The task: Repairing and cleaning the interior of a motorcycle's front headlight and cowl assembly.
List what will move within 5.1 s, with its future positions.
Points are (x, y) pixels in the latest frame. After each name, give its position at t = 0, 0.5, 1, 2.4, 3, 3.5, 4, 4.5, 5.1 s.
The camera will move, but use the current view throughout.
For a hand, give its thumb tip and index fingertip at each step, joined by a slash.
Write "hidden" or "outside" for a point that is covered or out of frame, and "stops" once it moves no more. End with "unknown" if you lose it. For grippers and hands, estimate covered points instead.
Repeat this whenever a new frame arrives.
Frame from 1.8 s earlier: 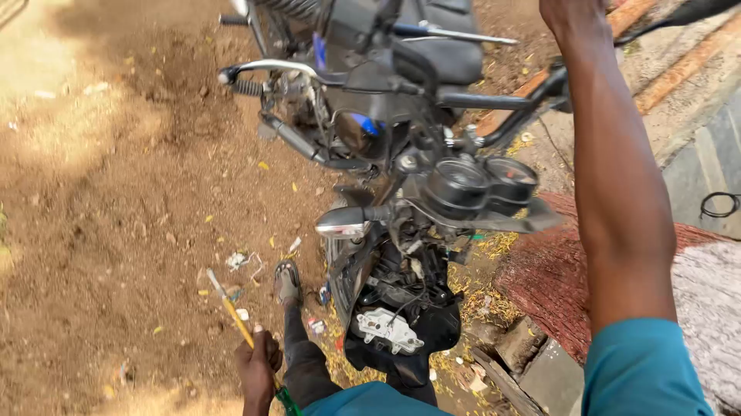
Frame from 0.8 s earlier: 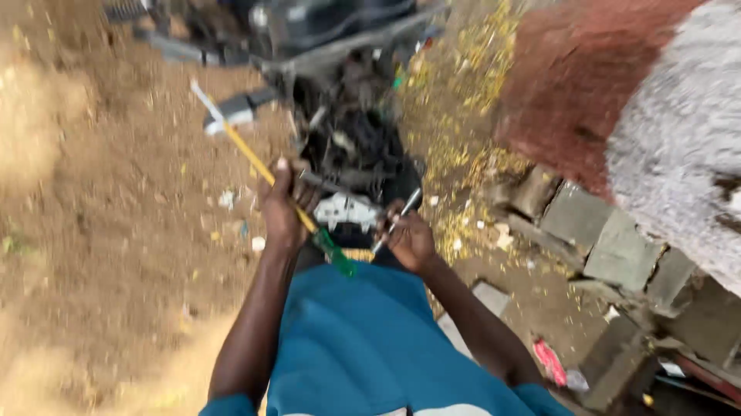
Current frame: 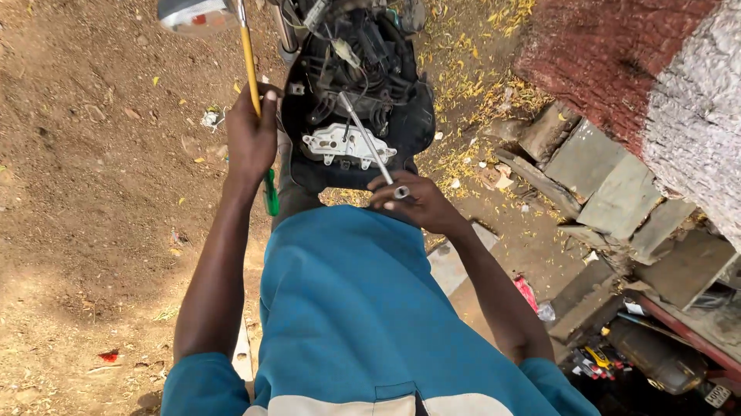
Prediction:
long yellow screwdriver with green handle: (255, 98) (271, 111) (272, 113) (273, 113) (272, 152) (302, 139) (312, 151) (301, 150) (266, 143)
metal T-handle socket wrench: (373, 150) (350, 158) (341, 157) (335, 152) (408, 123) (390, 126) (423, 142) (380, 184) (343, 193)
left hand: (273, 92)/(278, 95) (287, 113)/(274, 101) (286, 116)/(271, 102) (285, 117)/(271, 103) (293, 158)/(292, 152) (331, 154)/(327, 140) (339, 163)/(337, 161) (331, 167)/(327, 163) (307, 171)/(303, 161)
right hand: (388, 203)/(378, 199) (355, 212)/(344, 201) (337, 211)/(333, 196) (328, 209)/(325, 193) (419, 177)/(425, 173) (403, 199)/(409, 191) (349, 204)/(354, 203) (392, 201)/(390, 178) (392, 212)/(386, 180)

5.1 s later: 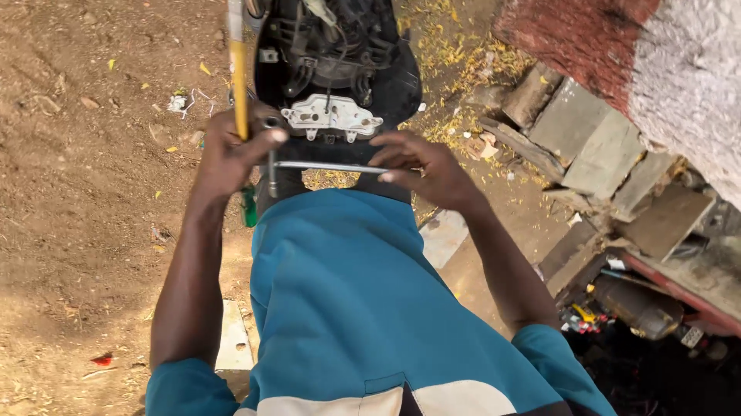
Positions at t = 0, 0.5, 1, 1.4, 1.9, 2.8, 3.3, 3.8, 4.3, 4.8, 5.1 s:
long yellow screwdriver with green handle: (241, 110) (246, 99) (229, 96) (244, 98) stops
metal T-handle socket wrench: (330, 166) (321, 155) (332, 128) (330, 115) (327, 108) (332, 107) (331, 137) (358, 136) (362, 140) (325, 121) (323, 113)
left hand: (290, 138)/(285, 128) (281, 97)/(281, 111) (255, 100)/(235, 86) (265, 108)/(244, 89) (266, 108)/(245, 89) (263, 106)/(241, 85) (263, 109)/(242, 88) stops
right hand: (384, 178)/(376, 143) (364, 171)/(353, 150) (363, 137)/(358, 125) (363, 119)/(358, 114) (358, 117)/(354, 109) (364, 109)/(355, 98) (355, 150)/(344, 143) (401, 112)/(393, 119) (404, 115)/(401, 126) (344, 111)/(348, 123) (340, 103)/(343, 113)

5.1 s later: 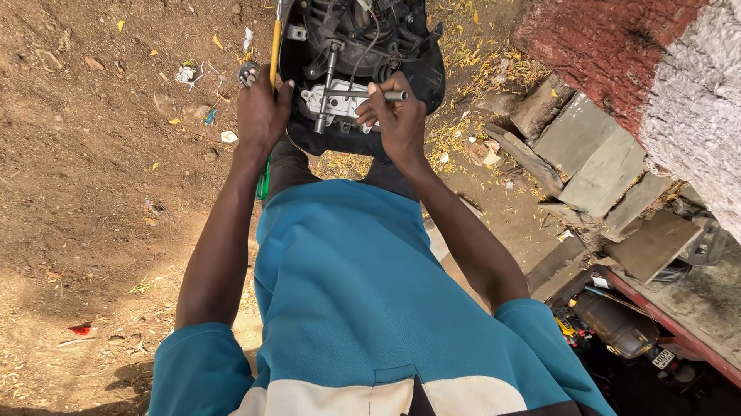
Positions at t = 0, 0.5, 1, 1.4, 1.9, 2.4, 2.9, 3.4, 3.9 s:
long yellow screwdriver with green handle: (273, 75) (274, 76) (274, 75) (272, 75) (269, 76) (356, 82) (357, 84) (452, 107) (483, 11)
metal T-handle socket wrench: (353, 95) (345, 95) (348, 85) (335, 89) (346, 88) (349, 85) (341, 75) (354, 83) (361, 74)
left hand: (290, 83)/(270, 65) (289, 85)/(270, 66) (288, 84)/(273, 67) (287, 85)/(270, 65) (284, 82)/(270, 71) (365, 95)/(355, 68) (374, 93)/(368, 83) (387, 108)/(376, 96) (394, 77)/(381, 89)
right hand: (372, 86)/(373, 97) (359, 94)/(360, 102) (361, 80)/(360, 86) (336, 86)/(337, 92) (353, 88)/(351, 89) (360, 95)/(361, 85) (325, 169)/(324, 149) (394, 154)/(391, 152) (437, 39)/(448, 22)

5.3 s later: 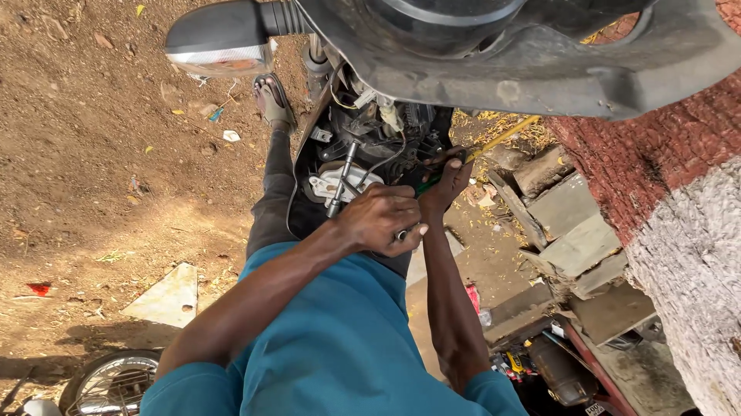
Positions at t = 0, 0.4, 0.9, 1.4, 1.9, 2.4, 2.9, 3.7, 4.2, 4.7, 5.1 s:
long yellow screwdriver with green handle: (492, 143) (499, 140) (503, 141) (516, 132) (510, 134) (504, 139) (499, 141) (491, 146) (484, 151) stops
metal T-handle socket wrench: (359, 196) (356, 193) (359, 191) (353, 189) (352, 196) (354, 193) (358, 196) (336, 188) (328, 185) (311, 178) (326, 184)
left hand: (417, 227)/(407, 222) (425, 229)/(412, 224) (430, 229)/(421, 219) (421, 223)/(409, 218) (403, 224)/(390, 224) (381, 220)/(367, 222) (353, 207)/(340, 213) (296, 176)/(294, 197) (275, 169)/(279, 190) (237, 143)/(252, 172) (267, 162)/(274, 186)

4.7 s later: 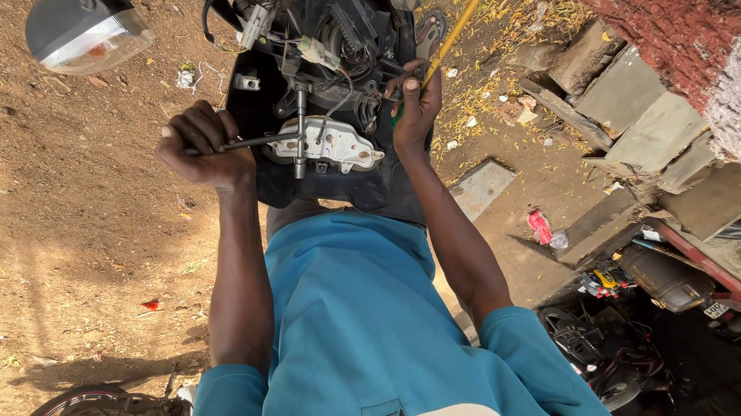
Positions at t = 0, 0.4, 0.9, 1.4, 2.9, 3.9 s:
metal T-handle socket wrench: (261, 141) (266, 141) (292, 141) (278, 136) (276, 129) (301, 120)
black headlight cowl assembly: (326, 109) (328, 108) (326, 106) (330, 105) (328, 103) (340, 119)
left hand: (163, 127)/(198, 153) (183, 136)/(214, 160) (285, 151)/(286, 164) (200, 130)/(229, 156) (207, 107)/(229, 140) (213, 135)/(237, 147)
right hand: (416, 79)/(407, 66) (417, 79)/(408, 66) (418, 79)/(409, 67) (422, 77)/(412, 64) (402, 67)/(408, 77) (402, 75)/(413, 82)

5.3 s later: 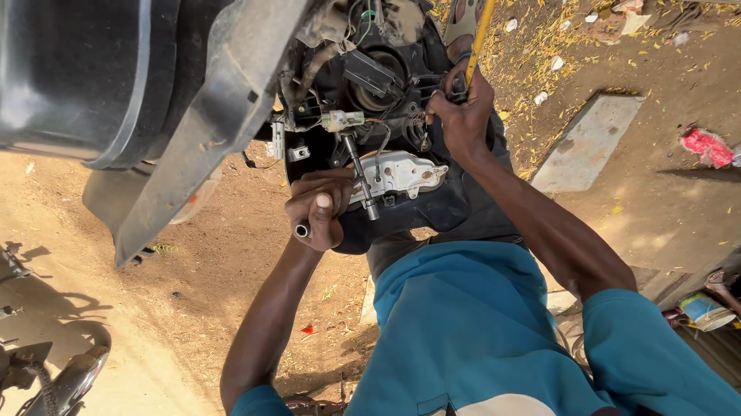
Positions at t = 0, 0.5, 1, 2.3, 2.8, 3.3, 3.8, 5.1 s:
long yellow screwdriver with green handle: (480, 35) (481, 39) (479, 38) hidden hidden (434, 73) (481, 64) (499, 51)
metal T-handle socket wrench: (351, 185) (361, 185) (368, 183) (349, 179) (360, 170) (398, 260) (329, 255) (372, 210)
black headlight cowl assembly: (382, 133) (384, 134) (386, 132) hidden (370, 146) (368, 136) (398, 147) (422, 145)
left hand: (321, 196)/(325, 217) (341, 190)/(338, 209) (357, 182)/(348, 203) (325, 171)/(333, 182) (363, 147)/(362, 159) (421, 272)/(415, 282) (322, 198)/(321, 208) (373, 191)/(370, 192)

